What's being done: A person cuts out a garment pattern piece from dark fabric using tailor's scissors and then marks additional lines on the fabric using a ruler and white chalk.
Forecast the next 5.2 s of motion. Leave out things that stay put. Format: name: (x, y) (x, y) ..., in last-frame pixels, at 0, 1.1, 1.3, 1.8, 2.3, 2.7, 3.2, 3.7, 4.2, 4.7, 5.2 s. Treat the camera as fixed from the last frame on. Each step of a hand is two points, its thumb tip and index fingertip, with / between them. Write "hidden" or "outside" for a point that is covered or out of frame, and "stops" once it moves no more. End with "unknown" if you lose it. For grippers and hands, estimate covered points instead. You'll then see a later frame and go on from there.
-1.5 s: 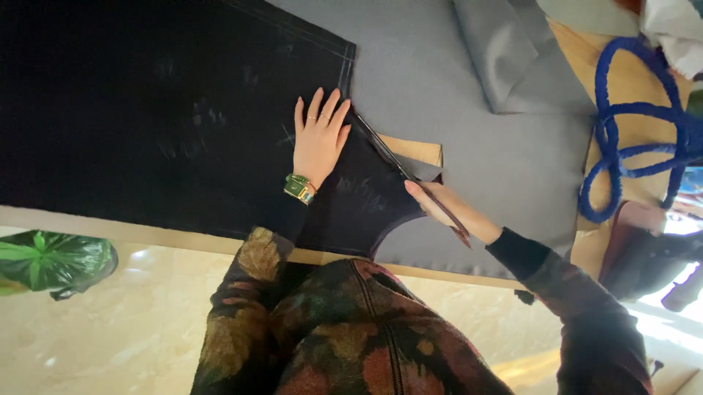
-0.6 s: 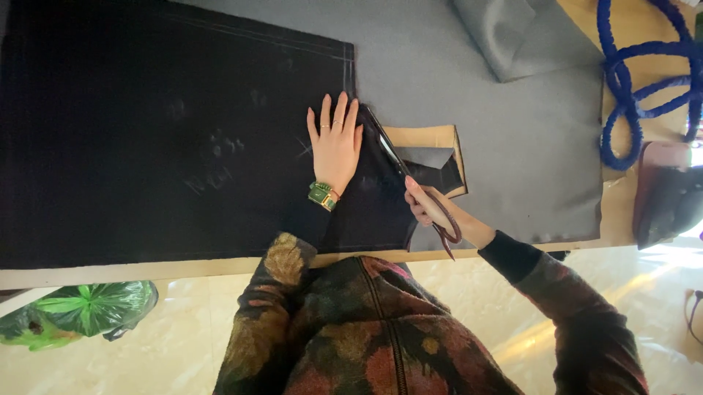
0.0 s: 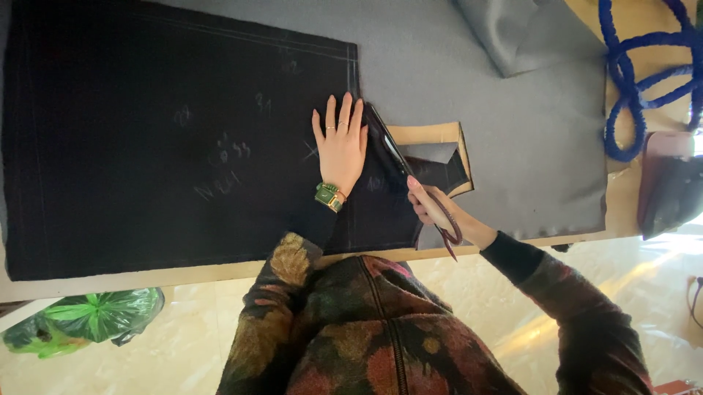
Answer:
tailor's scissors: (408, 178) (413, 163) (413, 167) (405, 167) (387, 166) (380, 164) (374, 159) (368, 142) (365, 131) (363, 125) (363, 124)
left hand: (365, 124)/(362, 100) (361, 121)/(358, 93) (360, 118)/(359, 94) (350, 95)/(357, 75) (349, 95)/(356, 74) (347, 93)/(355, 72) (347, 92)/(354, 70) (344, 89)/(350, 61) stops
right hand: (408, 177)/(413, 203) (426, 172)/(424, 182) (416, 174)/(423, 190) (406, 171)/(408, 197) (387, 175)/(383, 192) (377, 169)/(372, 190) (371, 160)/(368, 190) (364, 148)/(360, 169) (362, 131)/(358, 159) (360, 122)/(355, 154) (360, 120)/(352, 154)

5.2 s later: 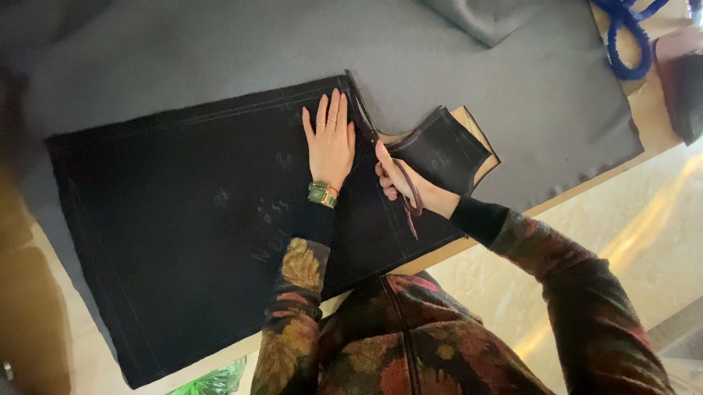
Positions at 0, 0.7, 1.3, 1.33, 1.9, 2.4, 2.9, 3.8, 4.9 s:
tailor's scissors: (379, 144) (387, 144) (419, 106) (422, 104) (404, 62) (394, 57) (394, 60) (365, 66) (333, 72)
left hand: (351, 121)/(345, 94) (354, 121)/(347, 94) (371, 119)/(346, 94) stops
right hand: (377, 142)/(378, 174) (388, 141)/(379, 171) (419, 95)/(417, 132) (420, 92)/(423, 131) (409, 57)/(429, 74) (396, 58)/(418, 64) (391, 64)/(413, 66) (365, 66)/(388, 73) (331, 73)/(359, 75)

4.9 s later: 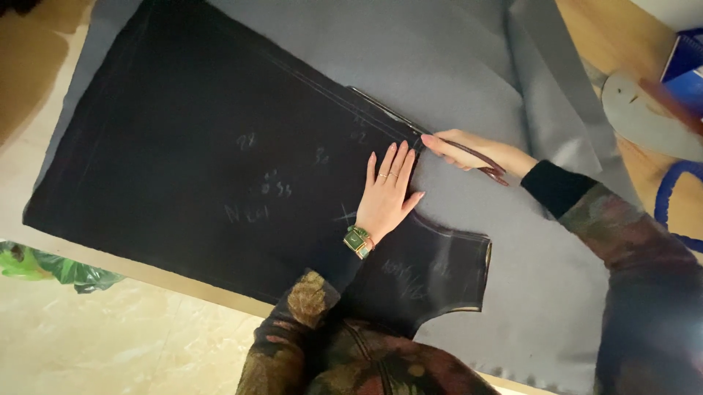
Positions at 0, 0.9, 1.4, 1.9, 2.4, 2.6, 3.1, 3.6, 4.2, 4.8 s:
tailor's scissors: (425, 134) (396, 112) (368, 97) (335, 77) (337, 82) (332, 74) (312, 59) (307, 55) (278, 40) (249, 28)
left hand: (423, 190)/(414, 151) (423, 191)/(410, 151) (421, 189)/(406, 151) (419, 190)/(404, 152) (403, 180)/(396, 151) (330, 135)/(334, 125) (206, 21)/outside (210, 24)/outside (204, 22)/outside (204, 23)/outside
right hand: (423, 134)/(441, 153) (391, 113)/(409, 133) (366, 96)/(389, 118) (330, 76)/(356, 102) (328, 81)/(356, 104) (324, 78)/(350, 101) (309, 64)/(333, 88) (299, 58)/(331, 80) (269, 40)/(303, 65) (240, 27)/(274, 59)

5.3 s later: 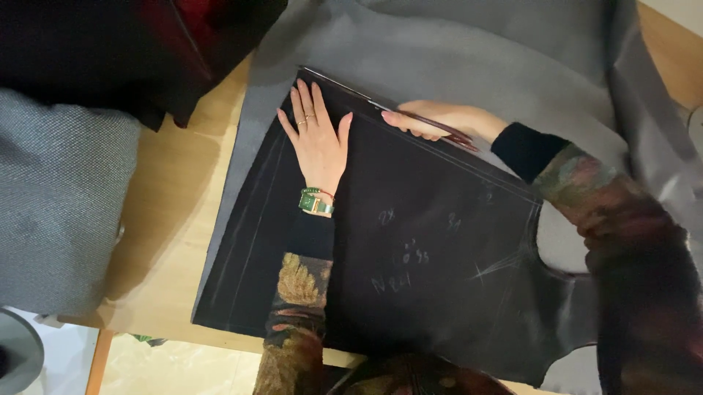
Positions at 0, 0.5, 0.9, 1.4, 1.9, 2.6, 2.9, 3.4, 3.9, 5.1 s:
tailor's scissors: (387, 110) (378, 105) (357, 94) (352, 89) (347, 87) (467, 280) (454, 333) (395, 383) outside (184, 390)
left hand: (352, 111)/(315, 84) (352, 112)/(315, 85) (352, 111)/(314, 83) (352, 111)/(314, 83) (352, 111)/(314, 83) (349, 133)/(324, 109) (295, 251)/(258, 235) (208, 313)/(191, 303) (211, 312)/(191, 303) (191, 296)/(195, 291)
right hand: (383, 111)/(406, 130) (375, 105)/(399, 123) (352, 97)/(379, 114) (344, 94)/(374, 108) (333, 96)/(370, 108) (472, 292)/(454, 296) (453, 353)/(446, 352) outside/(394, 389) outside outside/(177, 380)

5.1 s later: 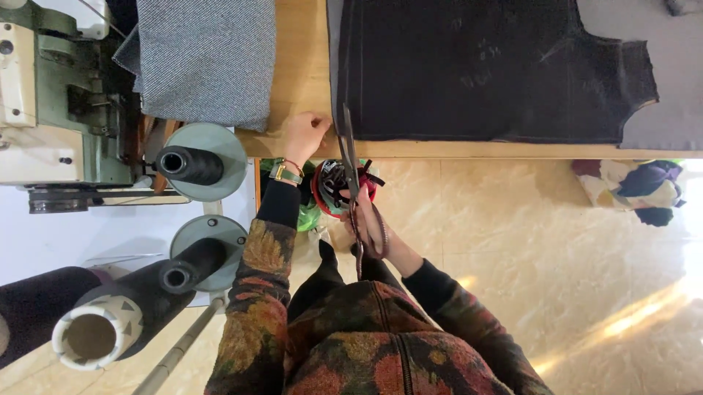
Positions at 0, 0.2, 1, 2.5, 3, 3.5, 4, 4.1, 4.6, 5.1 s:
tailor's scissors: (354, 187) (342, 183) (334, 186) (336, 135) (340, 134) (348, 122) (342, 107) (340, 109) (339, 83) (334, 80)
narrow grey fabric strip: (334, 55) (329, 56) (329, 54) (330, 50) (335, 35) (344, 17) (338, 9) (335, 9) outside (332, 3)
left hand: (333, 122)/(330, 127) (333, 123)/(329, 127) (335, 132)/(331, 133) (326, 133)/(325, 136) (338, 94)/(321, 92) (342, 78)/(334, 80) (337, 75)/(329, 80) (337, 76)/(329, 81) (327, 78)/(321, 81) (318, 78)/(313, 81)
right hand: (366, 185)/(340, 194) (351, 183)/(329, 191) (335, 183)/(323, 208) (340, 125)/(322, 154) (344, 125)/(329, 155) (351, 113)/(336, 141) (342, 95)/(327, 126) (340, 99)/(328, 127) (338, 70)/(328, 105) (336, 66)/(324, 100)

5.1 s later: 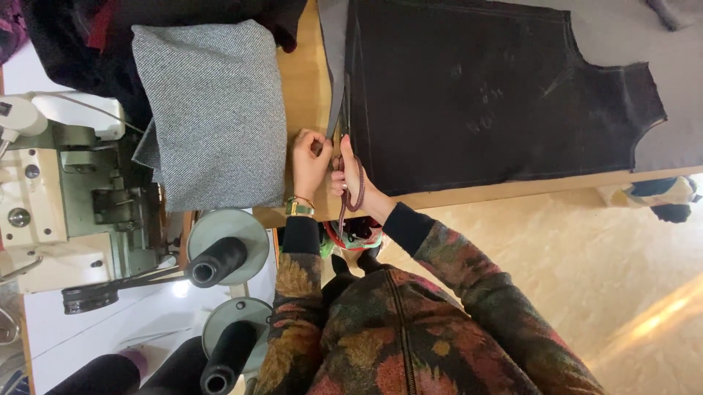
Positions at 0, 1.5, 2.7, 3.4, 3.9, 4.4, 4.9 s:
tailor's scissors: (345, 145) (346, 100) (344, 56) (346, 51) (348, 55) (391, 137) (474, 230)
narrow grey fabric strip: (336, 75) (332, 71) (327, 59) (326, 55) (323, 65) (327, 65) (347, 148)
left hand: (328, 141)/(323, 145) (322, 144)/(317, 148) (322, 146)/(314, 151) (323, 149)/(315, 152) (323, 147)/(317, 150) (330, 144)/(327, 148) (385, 217)/(383, 221)
right hand: (346, 134)/(336, 164) (345, 81)/(335, 114) (344, 36)/(331, 73) (344, 32)/(335, 69) (347, 37)/(336, 70) (394, 142)/(381, 163) (473, 235)/(458, 242)

